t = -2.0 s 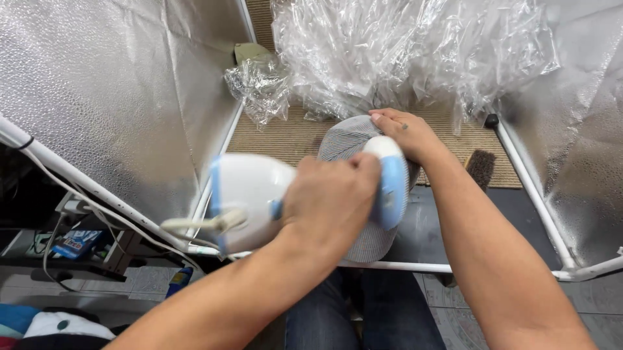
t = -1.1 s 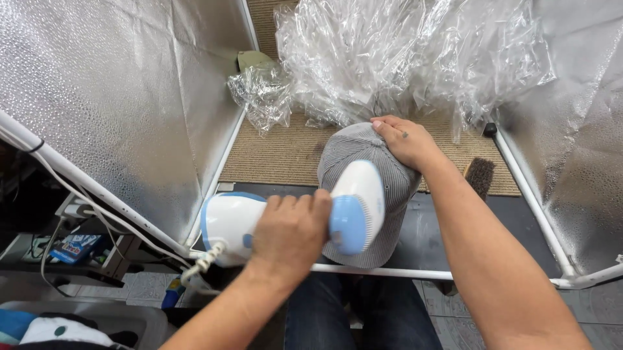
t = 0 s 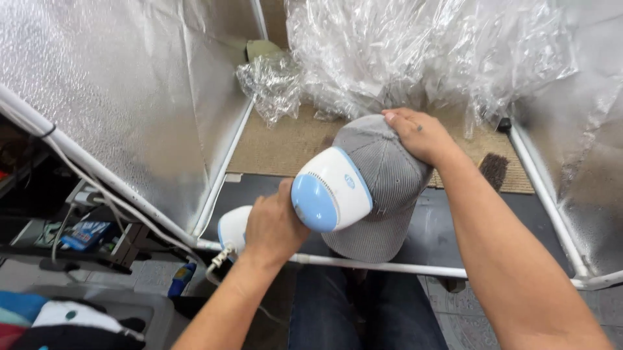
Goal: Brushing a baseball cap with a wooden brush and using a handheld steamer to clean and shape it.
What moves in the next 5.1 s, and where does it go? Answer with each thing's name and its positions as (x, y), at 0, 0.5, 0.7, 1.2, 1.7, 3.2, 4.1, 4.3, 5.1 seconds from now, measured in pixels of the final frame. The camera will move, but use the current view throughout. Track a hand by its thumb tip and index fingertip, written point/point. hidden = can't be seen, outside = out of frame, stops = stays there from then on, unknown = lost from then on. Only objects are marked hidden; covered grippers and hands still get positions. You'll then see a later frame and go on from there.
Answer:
white and blue handheld steamer: (292, 212) (295, 210) (301, 189) (351, 192) (285, 142) (236, 108) stops
wooden bristle brush: (493, 172) (493, 172) (493, 172) (493, 172) (493, 172) (515, 173) (396, 163) (458, 128) (419, 117)
left hand: (301, 210)/(294, 190) (308, 207)/(306, 191) (332, 173)/(334, 153) (385, 189)/(401, 166) (326, 149)/(317, 119) (282, 164)/(254, 159) (350, 227)/(336, 222) (350, 227)/(334, 222) (411, 192)/(384, 163)
right hand: (390, 113)/(383, 114) (391, 114)/(383, 115) (389, 113)/(383, 115) (389, 114)/(382, 114) (389, 114)/(380, 115) (542, 151)/(578, 149) (389, 190)/(389, 173) (448, 134)/(453, 123) (409, 112)/(412, 110)

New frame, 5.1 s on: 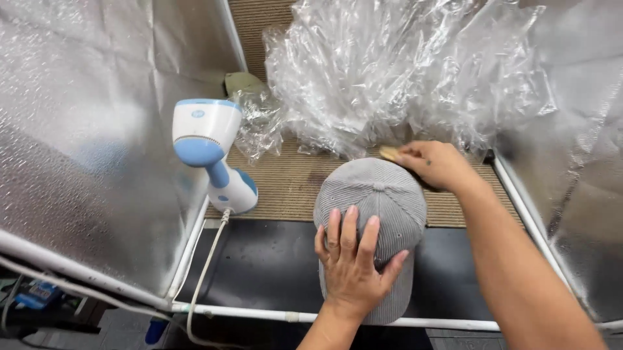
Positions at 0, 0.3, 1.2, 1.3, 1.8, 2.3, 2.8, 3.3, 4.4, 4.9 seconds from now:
wooden bristle brush: (407, 163) (356, 163) (434, 227) (447, 213) (412, 162) (365, 148) (344, 179) (312, 228) (337, 164) (328, 184)
gray corduroy baseball cap: (369, 236) (368, 238) (366, 235) (367, 238) (367, 238) (370, 239) (372, 238) (387, 236) (379, 243) (379, 242)
left hand: (406, 251)/(375, 221) (403, 252)/(373, 220) (404, 252)/(372, 221) (404, 253)/(374, 222) (394, 244)/(371, 217) (373, 154)/(370, 145) (362, 190)/(352, 169) (313, 222)/(299, 208) (344, 165)/(330, 167) (370, 161)/(360, 161)
right hand: (397, 159)/(399, 153) (360, 164)/(356, 159) (439, 214)/(434, 220) (456, 202)/(450, 190) (407, 162)/(415, 159) (397, 193)/(415, 167) (407, 196)/(408, 174) (421, 183)/(413, 162) (427, 196)/(418, 185) (438, 198)/(426, 192)

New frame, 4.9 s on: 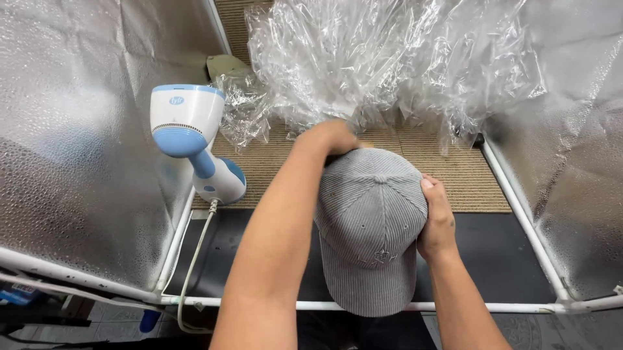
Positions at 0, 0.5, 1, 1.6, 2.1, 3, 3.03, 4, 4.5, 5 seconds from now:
wooden bristle brush: (318, 175) (305, 204) (294, 217) (355, 274) (403, 157) (376, 324) (358, 339) (371, 308) (452, 275) (470, 212)
left hand: (361, 147)/(351, 147) (313, 204)/(300, 187) (304, 214)/(290, 203) (328, 283)/(300, 234) (332, 253)/(329, 248) (326, 253)/(329, 258) (326, 254)/(327, 259) (327, 273)/(334, 269) (321, 265)/(329, 264) (317, 266)/(325, 264)
right hand: (430, 183)/(417, 177) (428, 181)/(415, 180) (428, 182)/(419, 188) (378, 279)/(379, 251) (405, 146)/(404, 142) (372, 325)/(378, 304) (372, 327)/(376, 307) (367, 319)/(371, 303) (443, 288)/(467, 263) (486, 204)/(479, 221)

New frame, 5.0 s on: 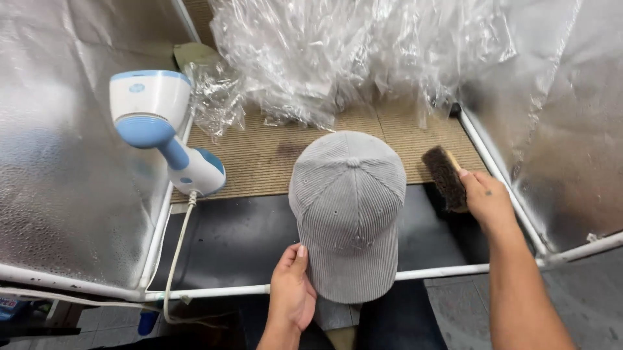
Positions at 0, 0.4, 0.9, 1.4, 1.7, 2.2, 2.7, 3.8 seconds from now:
gray corduroy baseball cap: (348, 214) (349, 214) (351, 213) (351, 208) (351, 204) (351, 204) (340, 160) (353, 166)
left hand: (302, 248)/(310, 246) (289, 228)/(275, 214) (320, 201)/(284, 168) (321, 163)/(304, 140) (322, 170)/(300, 129) (314, 160)/(297, 148) (298, 109)/(295, 121) (354, 166)/(340, 140)
right hand: (465, 172)/(459, 190) (427, 170)/(431, 153) (378, 176)/(395, 132) (376, 151)/(373, 135) (370, 161)/(369, 120) (374, 153)/(376, 135) (356, 105)/(376, 98) (371, 115)/(365, 131)

